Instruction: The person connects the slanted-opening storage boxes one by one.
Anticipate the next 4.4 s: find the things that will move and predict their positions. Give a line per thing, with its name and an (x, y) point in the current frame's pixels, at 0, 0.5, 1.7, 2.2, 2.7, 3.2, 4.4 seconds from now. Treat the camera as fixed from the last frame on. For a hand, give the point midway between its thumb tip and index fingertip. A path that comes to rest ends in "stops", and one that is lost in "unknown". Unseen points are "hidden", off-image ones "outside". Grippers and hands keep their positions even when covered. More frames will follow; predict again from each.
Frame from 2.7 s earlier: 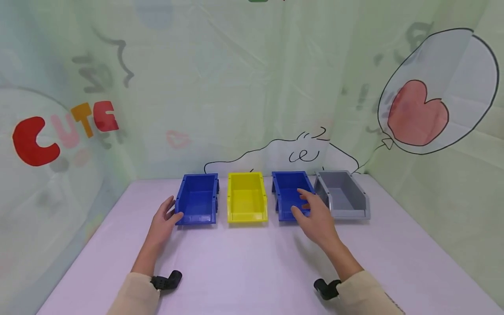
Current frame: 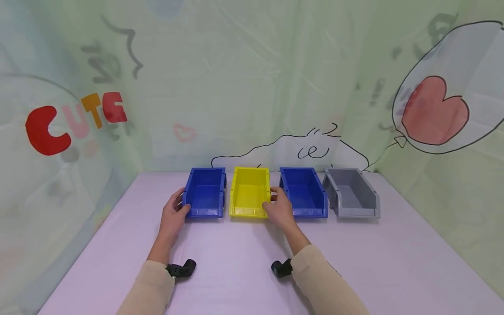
yellow storage box: (250, 192) (250, 193) (251, 180) (247, 178) stops
right hand: (279, 195) (279, 195) (280, 186) (275, 186) (275, 188) (274, 189) (275, 180)

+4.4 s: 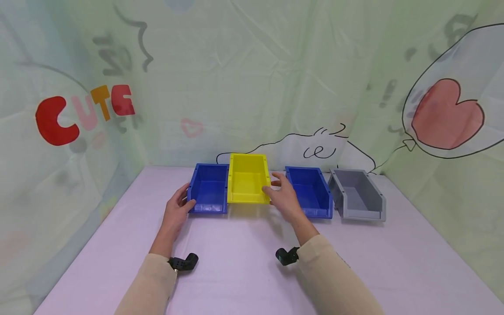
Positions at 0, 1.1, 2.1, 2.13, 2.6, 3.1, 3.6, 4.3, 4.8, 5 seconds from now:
yellow storage box: (249, 179) (249, 178) (249, 179) (249, 179) (249, 180) (248, 185) (248, 188) stops
right hand: (280, 179) (244, 177) (237, 185) (237, 185) (237, 186) (237, 192) (237, 194) (238, 197) (238, 193) (241, 186)

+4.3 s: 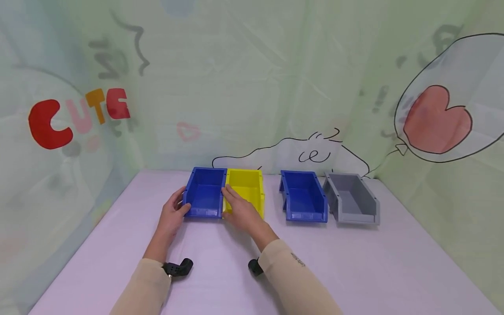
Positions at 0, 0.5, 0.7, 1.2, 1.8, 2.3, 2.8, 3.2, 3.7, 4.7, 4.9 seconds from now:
right hand: (234, 200) (234, 197) (237, 190) (242, 184) (264, 173) (283, 168) (305, 169) (318, 175) (326, 186) (332, 194) (332, 193)

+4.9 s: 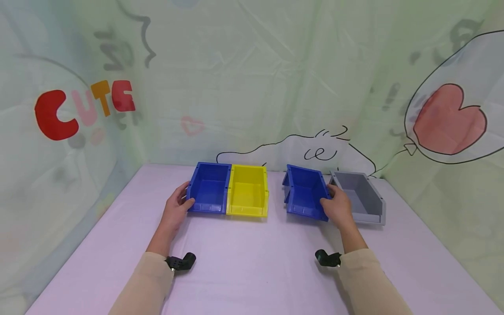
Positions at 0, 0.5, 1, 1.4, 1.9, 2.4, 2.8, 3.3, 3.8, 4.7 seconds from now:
blue storage box: (306, 192) (306, 190) (304, 186) (298, 183) (292, 183) stops
right hand: (338, 192) (338, 190) (335, 185) (330, 183) (325, 183) (323, 184) (323, 183) stops

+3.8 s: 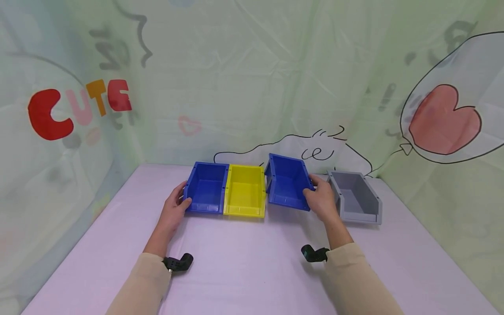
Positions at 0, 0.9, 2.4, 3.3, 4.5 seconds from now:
right hand: (320, 181) (319, 180) (298, 172) (277, 187) (275, 188)

